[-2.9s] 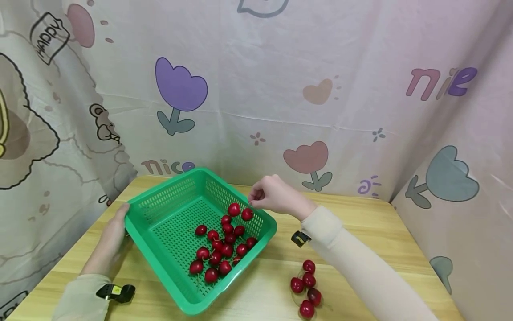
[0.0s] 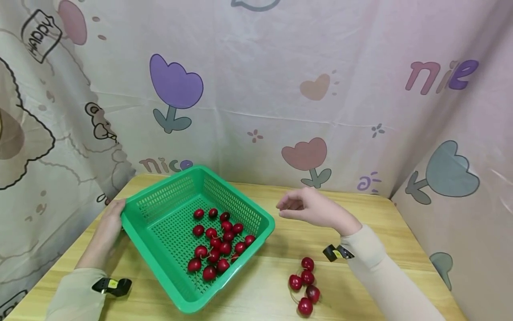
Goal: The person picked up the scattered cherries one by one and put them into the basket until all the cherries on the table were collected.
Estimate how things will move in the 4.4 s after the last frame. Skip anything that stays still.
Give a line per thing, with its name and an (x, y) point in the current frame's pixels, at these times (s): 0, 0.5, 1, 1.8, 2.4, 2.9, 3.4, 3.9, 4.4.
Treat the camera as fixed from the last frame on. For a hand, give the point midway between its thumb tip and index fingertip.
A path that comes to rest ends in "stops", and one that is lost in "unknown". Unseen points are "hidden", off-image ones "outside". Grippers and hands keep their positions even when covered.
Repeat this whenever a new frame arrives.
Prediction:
red cherry: (295, 283) (295, 283) (295, 283) (295, 283) (292, 276) (292, 262) (289, 239) (270, 227) (243, 236)
right hand: (274, 215) (291, 242) (295, 264) (294, 278) (295, 271) (294, 258) (294, 234) (275, 221) (246, 230)

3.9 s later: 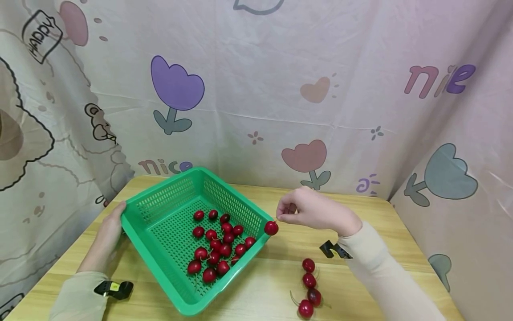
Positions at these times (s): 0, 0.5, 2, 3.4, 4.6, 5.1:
red cherry: (271, 228) (244, 237) (231, 260) stops
right hand: (276, 223) (247, 232) (248, 239) (298, 289) (294, 284) (294, 272)

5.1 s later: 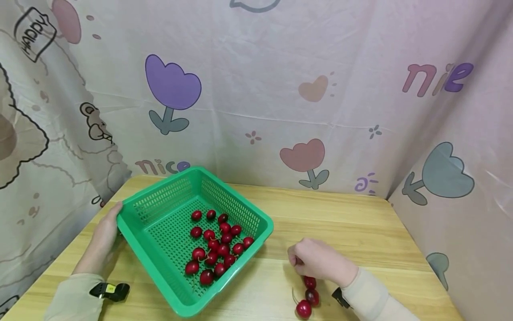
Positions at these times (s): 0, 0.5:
right hand: (293, 272) (292, 257)

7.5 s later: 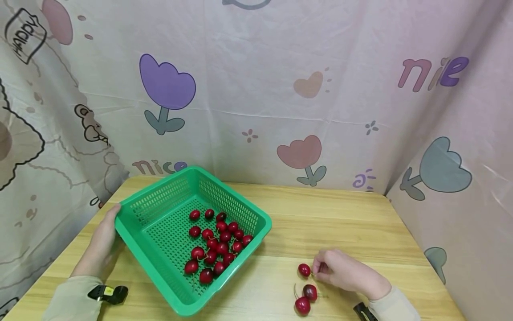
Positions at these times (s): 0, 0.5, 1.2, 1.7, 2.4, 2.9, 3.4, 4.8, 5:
red cherry: (304, 270) (303, 268) (297, 251) (288, 236) (248, 230) (224, 243) (210, 257) stops
right hand: (312, 282) (311, 274) (304, 256) (297, 240) (259, 230) (232, 242) (219, 253) (200, 258) (200, 254)

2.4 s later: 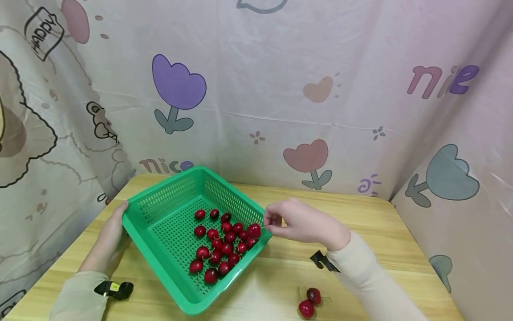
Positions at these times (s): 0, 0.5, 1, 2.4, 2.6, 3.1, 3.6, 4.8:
red cherry: (254, 231) (230, 243) (216, 257) stops
right hand: (265, 231) (238, 242) (225, 252) (206, 257) (206, 253) (204, 247) (223, 240) (283, 277)

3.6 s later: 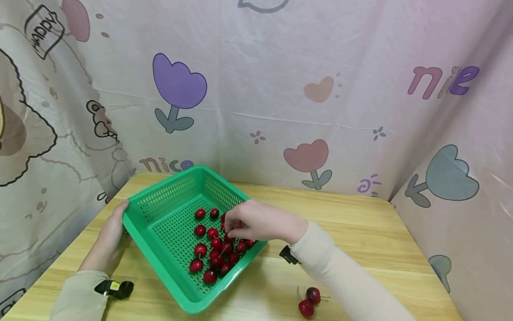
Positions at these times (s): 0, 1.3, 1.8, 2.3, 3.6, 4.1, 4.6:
red cherry: (306, 308) (306, 308) (306, 308) (306, 308) (296, 299) (288, 294) (287, 281)
right hand: (223, 240) (283, 276) (286, 295) (284, 302) (282, 293) (282, 291) (283, 280)

